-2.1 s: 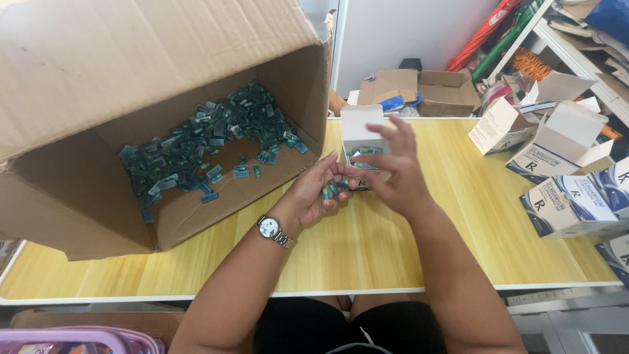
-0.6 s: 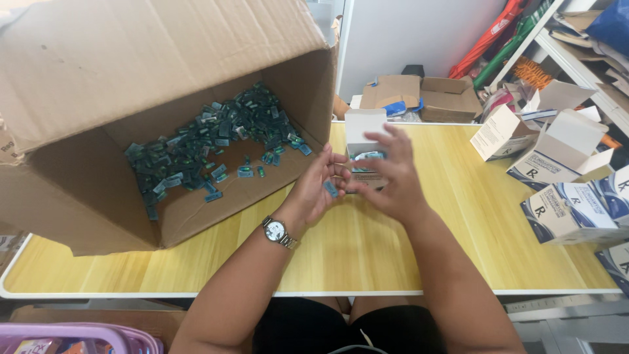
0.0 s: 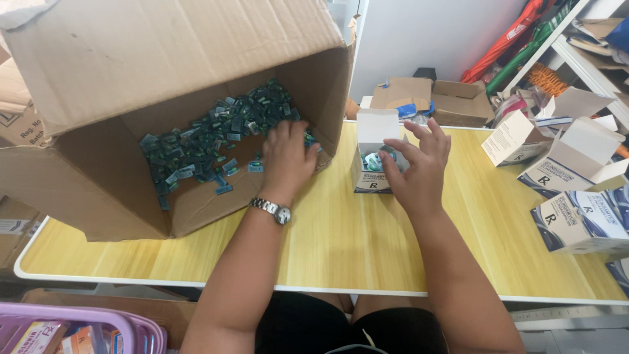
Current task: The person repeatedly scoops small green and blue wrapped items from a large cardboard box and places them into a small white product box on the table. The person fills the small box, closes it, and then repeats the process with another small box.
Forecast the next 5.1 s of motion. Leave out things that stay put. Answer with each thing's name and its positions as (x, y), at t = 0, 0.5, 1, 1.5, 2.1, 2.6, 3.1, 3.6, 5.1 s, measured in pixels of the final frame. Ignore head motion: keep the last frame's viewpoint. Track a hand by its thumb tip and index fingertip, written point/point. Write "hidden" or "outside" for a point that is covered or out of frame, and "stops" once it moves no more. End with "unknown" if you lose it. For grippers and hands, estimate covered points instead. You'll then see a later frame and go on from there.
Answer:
handful of green and blue wrapped items: hidden hidden (321, 145) (347, 167) (348, 174) (349, 175) (351, 179) (351, 180) hidden
left hand: (320, 148)/(305, 127) (283, 147)/(284, 143) (316, 135)/(323, 133) (351, 152)/(352, 157) (352, 153)/(353, 163) (350, 152)/(356, 165) (355, 151)/(366, 167) (352, 150)/(365, 168) (314, 119)/(328, 116)
right hand: (380, 155)/(386, 144) (384, 160)/(387, 147) (376, 165)/(378, 152) (395, 152)/(400, 141) (393, 153)/(402, 149) (367, 175)/(368, 169) (359, 180)/(365, 168) (375, 174)/(382, 158) (402, 145)/(401, 145)

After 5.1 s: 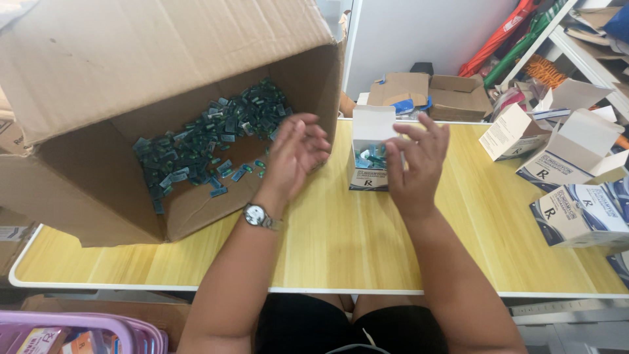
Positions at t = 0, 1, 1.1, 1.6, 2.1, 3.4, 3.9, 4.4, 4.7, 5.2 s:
handful of green and blue wrapped items: hidden hidden (271, 122) (353, 169) (339, 168) hidden hidden hidden hidden hidden
left hand: (299, 121)/(314, 116) (264, 125)/(261, 119) (277, 125)/(276, 121) (349, 159)/(353, 160) (339, 151)/(341, 157) (336, 179)/(337, 162) (351, 172)/(347, 169) (287, 155)/(272, 131) (269, 141)/(267, 138) (303, 129)/(302, 126)
right hand: (388, 143)/(388, 143) (381, 150)/(381, 145) (380, 151)/(380, 145) (360, 164)/(368, 155) (352, 187)/(358, 168) (380, 152)/(384, 140) (351, 178)/(359, 167) (372, 155)/(384, 139) (374, 156)/(380, 145) (367, 157)/(373, 143)

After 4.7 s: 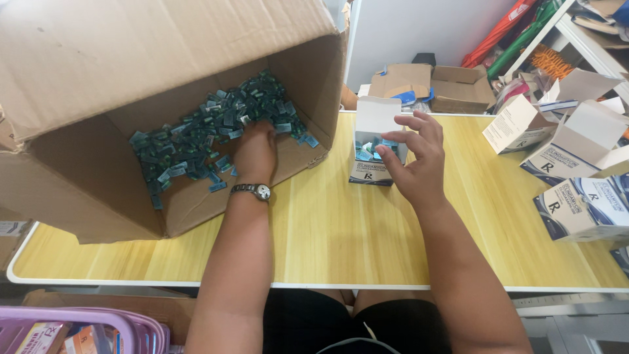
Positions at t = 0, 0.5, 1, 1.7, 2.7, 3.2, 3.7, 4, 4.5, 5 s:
small white and blue Rx box: (375, 158) (375, 158) (375, 158) (375, 158) (378, 164) (377, 164) (370, 166) (400, 176) outside (619, 196)
handful of green and blue wrapped items: hidden (306, 124) (335, 145) hidden hidden hidden hidden hidden hidden hidden
left hand: (272, 133)/(270, 130) (307, 121)/(305, 118) (336, 140)/(336, 139) (271, 134)/(264, 135) (362, 177)/(356, 144) (361, 181)/(355, 135) (356, 180)/(371, 152) (352, 163)/(346, 125) (275, 129)/(249, 110) (276, 147)/(244, 120)
right hand: (379, 149)/(386, 138) (373, 151)/(379, 136) (351, 173)/(358, 171) (414, 132)/(415, 117) (405, 145)/(395, 136) (383, 155)/(383, 150) (372, 181)/(378, 165) (396, 191)/(407, 168) (607, 184)/outside (380, 173)/(385, 152)

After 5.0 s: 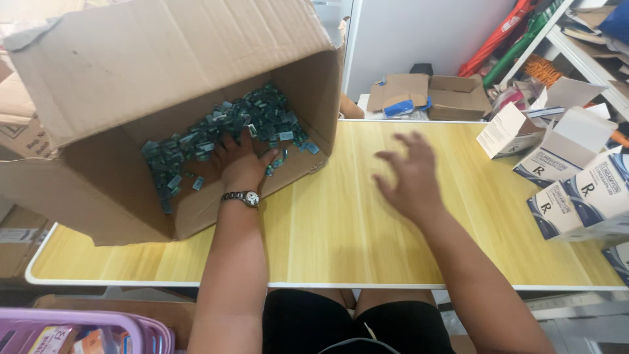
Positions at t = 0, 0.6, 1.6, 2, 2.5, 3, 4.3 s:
small white and blue Rx box: (510, 133) (507, 122) (355, 165) (354, 171) (366, 170) (370, 168) (365, 161)
handful of green and blue wrapped items: hidden hidden hidden (269, 140) (291, 157) (329, 197) (334, 205)
left hand: (275, 153)/(244, 128) (242, 135)/(243, 123) (282, 143)/(279, 138) (281, 126)/(278, 127) (288, 130)/(291, 131) (342, 175)/(335, 177) (354, 171)/(340, 125)
right hand: (376, 176)/(380, 155) (482, 126)/(522, 112) (354, 166)/(362, 145) (360, 163)/(369, 145) (378, 163)/(383, 146) (386, 160)/(394, 147) (399, 138)/(395, 122)

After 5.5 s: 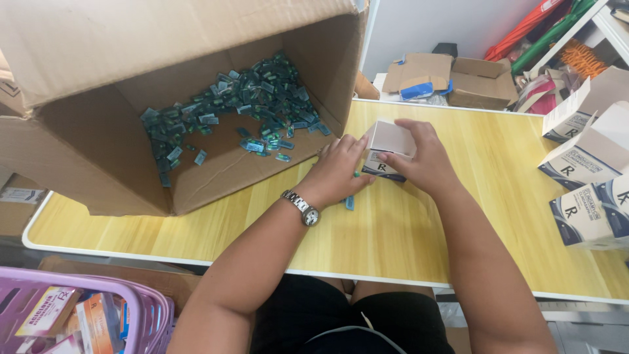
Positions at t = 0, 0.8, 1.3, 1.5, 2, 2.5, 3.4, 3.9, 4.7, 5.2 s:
small white and blue Rx box: (387, 155) (401, 149) stops
handful of green and blue wrapped items: (349, 201) (349, 201) (324, 184) (323, 185) (351, 191) stops
handful of green and blue wrapped items: hidden hidden (261, 101) (290, 122) (336, 167) (343, 173) (348, 159) (342, 156) (341, 158) (345, 164)
left hand: (371, 181)/(366, 134) (295, 126)/(290, 113) (268, 96)/(269, 100) (294, 110)/(296, 112) (345, 168)/(343, 173) (354, 185)/(350, 182) (362, 160)/(360, 164) (357, 136)/(360, 141) (354, 132)/(356, 144) (361, 143)/(361, 150)
right hand: (381, 157)/(400, 122) (400, 147)/(410, 132) (327, 199)/(326, 185) (332, 191)/(335, 183) (352, 174)/(355, 168) (436, 106)/(441, 94) (406, 121)/(412, 101) (367, 140)/(366, 131) (363, 147)/(364, 141) (418, 127)/(426, 124)

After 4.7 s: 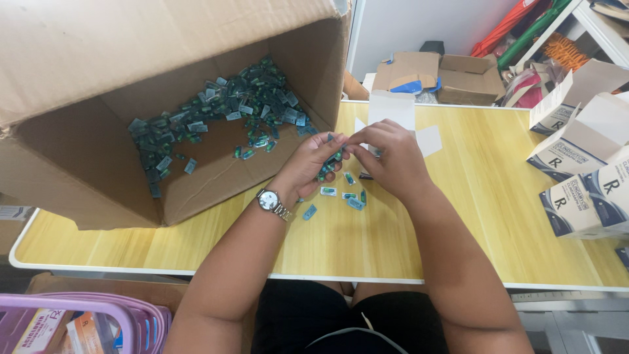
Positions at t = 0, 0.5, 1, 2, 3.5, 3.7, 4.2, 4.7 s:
small white and blue Rx box: (390, 148) (389, 152) (402, 118) (398, 106) (391, 138) stops
left hand: (343, 135)/(345, 146) (350, 145)/(350, 152) (348, 147)/(345, 153) (344, 146)/(344, 152) (340, 138)/(364, 151) (338, 135)/(363, 146) (340, 138)/(364, 151) (341, 138)/(366, 152)
right hand: (351, 149)/(352, 144) (406, 127)/(413, 124) (429, 118)/(445, 92) (427, 123)/(416, 103) (389, 130)/(395, 113) (358, 173)/(364, 156) (365, 152)/(366, 129) (387, 127)/(396, 116)

